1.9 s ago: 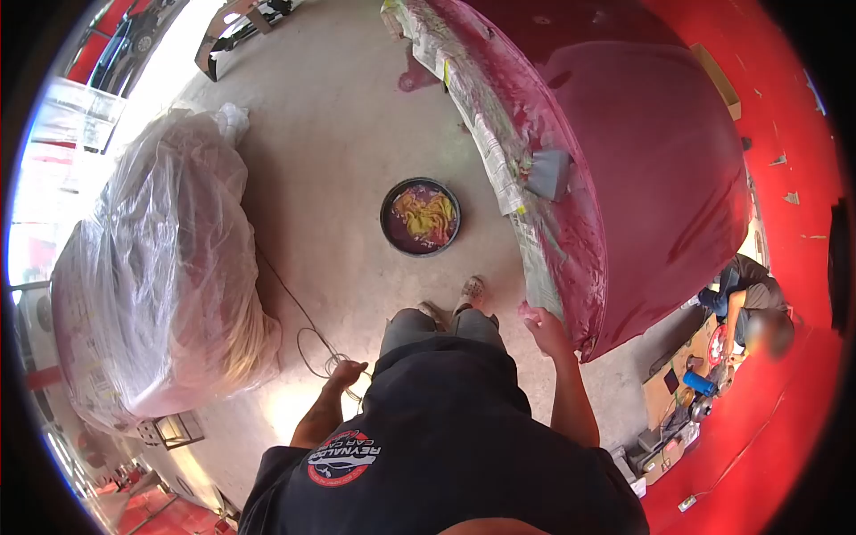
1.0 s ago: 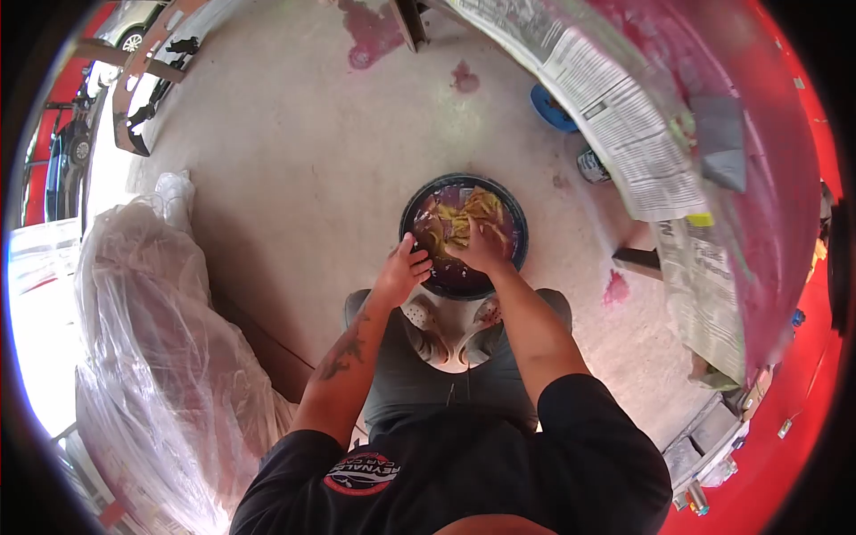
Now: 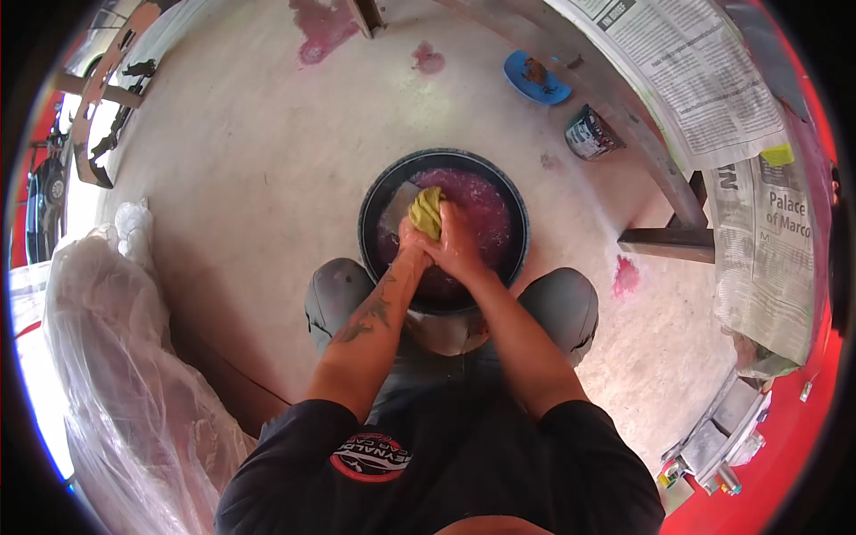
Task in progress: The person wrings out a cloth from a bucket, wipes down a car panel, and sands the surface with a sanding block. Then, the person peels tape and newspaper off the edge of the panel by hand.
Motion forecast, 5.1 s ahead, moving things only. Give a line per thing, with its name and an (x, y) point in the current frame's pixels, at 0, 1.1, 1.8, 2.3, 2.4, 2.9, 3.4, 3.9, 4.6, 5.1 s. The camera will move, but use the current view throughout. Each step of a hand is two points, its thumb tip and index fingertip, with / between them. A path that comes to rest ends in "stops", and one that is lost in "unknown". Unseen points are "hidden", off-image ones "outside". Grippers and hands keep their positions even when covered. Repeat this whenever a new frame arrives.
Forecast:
yellow cloth: (427, 211) (437, 232) (433, 226) (430, 218) (438, 233) (452, 203) (450, 234) (446, 221) (439, 208) (406, 193)
left hand: (410, 203)/(431, 200) (399, 205)/(425, 208) (445, 215)/(448, 210) (423, 254)/(420, 198) (438, 258)/(436, 198) (437, 197)/(424, 159) (446, 259)/(433, 206) (434, 232)/(462, 203) (445, 230)/(435, 218) (469, 224)/(445, 203)
right hand: (411, 236)/(434, 204) (439, 208)/(449, 200) (416, 261)/(425, 242) (447, 250)/(443, 237) (441, 247)/(434, 226) (438, 255)/(452, 207) (472, 201)/(451, 198) (439, 254)/(434, 222) (448, 201)/(436, 185) (437, 176)/(385, 131)

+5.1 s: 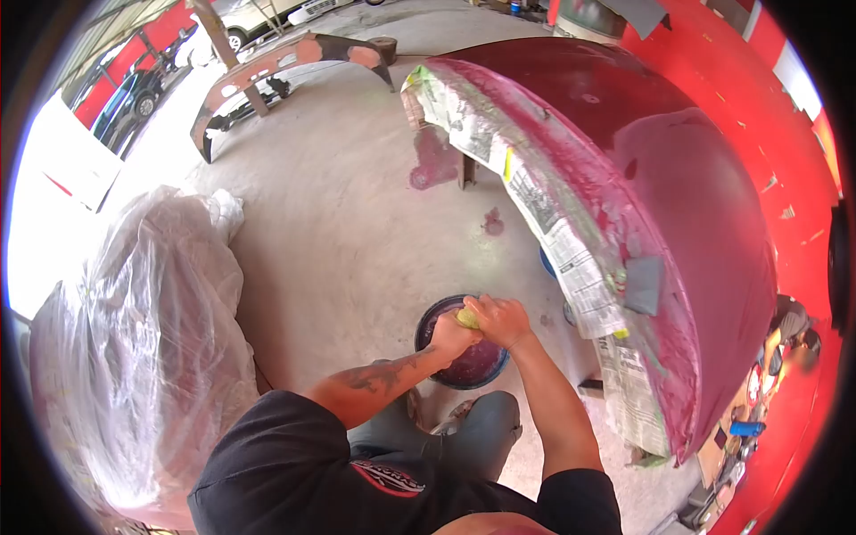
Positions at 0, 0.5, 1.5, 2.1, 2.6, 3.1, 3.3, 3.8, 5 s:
yellow cloth: (468, 318) (485, 330) (283, 167) (361, 78) (406, 1) (372, 51) (381, 36) (401, 14) (507, 36)
left hand: (481, 332)/(476, 324) (504, 357)/(496, 338) (259, 145)/(265, 145) (345, 108)/(351, 105) outside (338, 17)/(372, 34) (362, 6)/(379, 20) (355, 1)/outside (490, 29)/(509, 25)
right hand: (477, 316)/(469, 299) (494, 341)/(498, 311) (324, 169)/(334, 173) (359, 17)/(369, 16) (494, 2)/(485, 7) (372, 47)/(380, 53) (393, 50)/(395, 59) (447, 30)/(449, 27) (519, 43)/(503, 35)

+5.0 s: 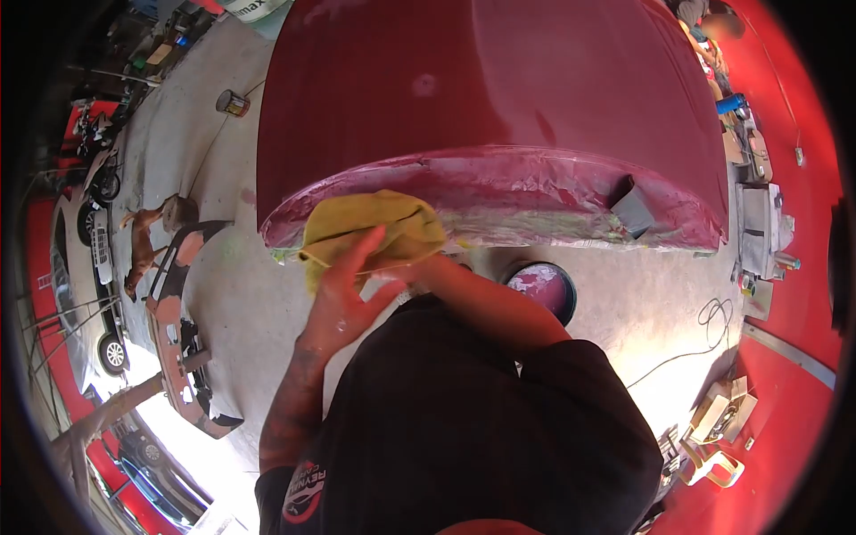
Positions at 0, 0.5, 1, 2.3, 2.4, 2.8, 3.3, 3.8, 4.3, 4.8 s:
yellow cloth: (370, 231) (594, 115) (426, 128) (228, 192) (223, 176) (274, 174) (285, 54) outside outside outside
left hand: (374, 274)/(358, 225) (314, 335)/(302, 324) (376, 421)/(369, 412) (172, 290)/(172, 285) (172, 291)/(174, 289) (181, 254)/(186, 253) (166, 153)/(169, 155) (189, 106)/(193, 107) (206, 55)/(209, 58) outside
right hand: (381, 212)/(343, 212) (603, 93)/(617, 82) (411, 133)/(410, 102) (234, 190)/(227, 175) (229, 173)/(227, 155) (267, 180)/(278, 168) (278, 53)/(296, 46) outside outside outside

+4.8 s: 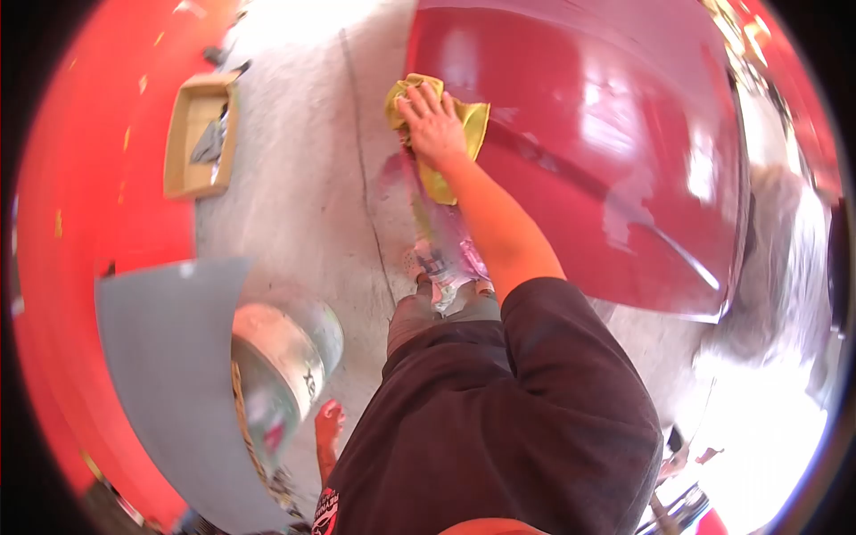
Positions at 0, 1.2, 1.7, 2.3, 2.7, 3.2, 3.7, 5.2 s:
yellow cloth: (435, 134) (706, 300) (702, 359) (702, 269) (670, 219) (423, 106) (492, 79) (476, 52)
left hand: (339, 406)/(334, 399) (434, 352)/(418, 337) (454, 343)/(437, 330) (450, 349)/(433, 335) (419, 373)/(407, 366) (366, 329)/(359, 320) (352, 319)/(347, 311) (398, 349)/(387, 344)
right hand: (414, 121)/(404, 99) (709, 298)/(721, 299) (715, 362)/(710, 363) (723, 267)/(729, 275) (665, 207)/(681, 193) (412, 108)/(397, 88) (493, 80)/(491, 52) (461, 50)/(463, 24)

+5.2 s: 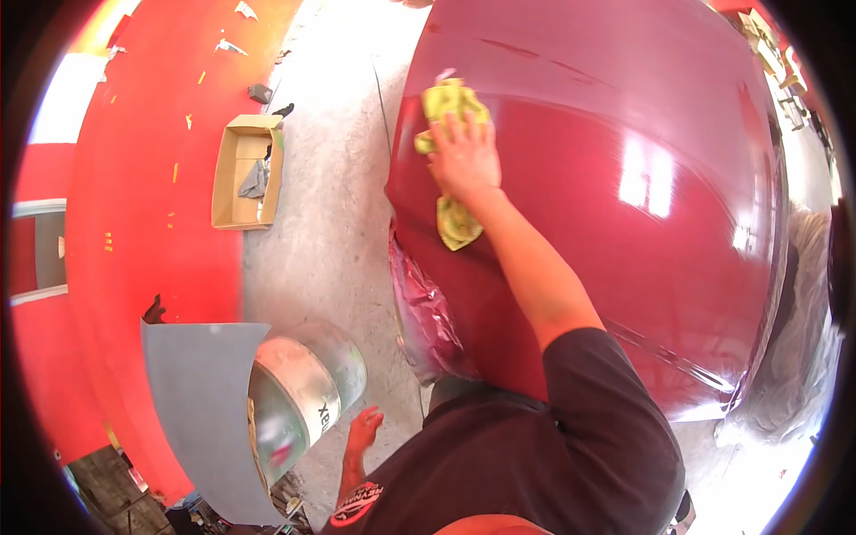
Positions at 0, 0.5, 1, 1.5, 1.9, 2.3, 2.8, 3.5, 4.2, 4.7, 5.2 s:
yellow cloth: (453, 154) (417, 127) (710, 205) (747, 262) (677, 148) (432, 108) (431, 65) (712, 126) (748, 281) (725, 377) (701, 401)
left hand: (381, 415)/(376, 407) (365, 411)/(360, 404) (398, 395)/(391, 385) (401, 393)/(394, 385) (395, 400)/(389, 393) (391, 402)/(388, 397) (380, 403)/(377, 400) (387, 398)/(374, 391) (385, 358)/(381, 355) (409, 365)/(406, 364) (406, 378)/(405, 378)
right hand: (437, 154)/(440, 121) (411, 119)/(410, 102) (718, 193)/(730, 180) (765, 251)/(774, 249) (681, 126)/(689, 110) (414, 106)/(412, 91) (423, 49)/(421, 36) (719, 110)/(726, 99) (762, 273)/(772, 268) (732, 375)/(744, 376) (714, 406)/(715, 418)

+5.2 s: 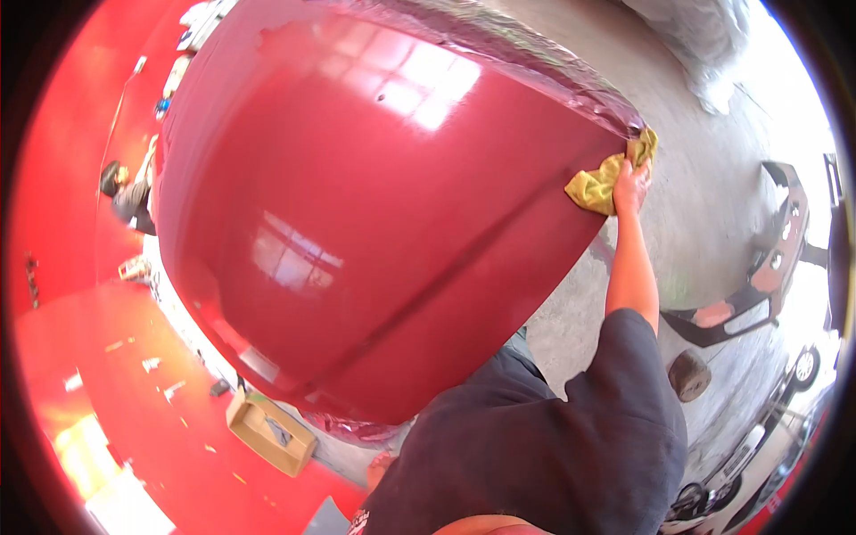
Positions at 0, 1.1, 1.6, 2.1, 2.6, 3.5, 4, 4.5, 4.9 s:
yellow cloth: (611, 177) (372, 403) (297, 411) (246, 382) (208, 340) (171, 283) (167, 258) (136, 300) (120, 297)
left hand: (389, 457)/(390, 456) (451, 498)/(452, 493) (391, 509)/(387, 503) (286, 481)/(281, 473) (300, 459)/(302, 455) (198, 398)/(203, 395) (170, 360)/(173, 358) (140, 315)/(137, 309) (109, 294)/(114, 284)
right hand: (625, 160)/(649, 158) (388, 409)/(364, 407) (297, 411)/(282, 409) (242, 383)/(233, 378) (204, 339)/(195, 332) (168, 282)/(163, 275) (160, 257)/(162, 253) (130, 297)/(135, 284) (125, 283)/(130, 280)

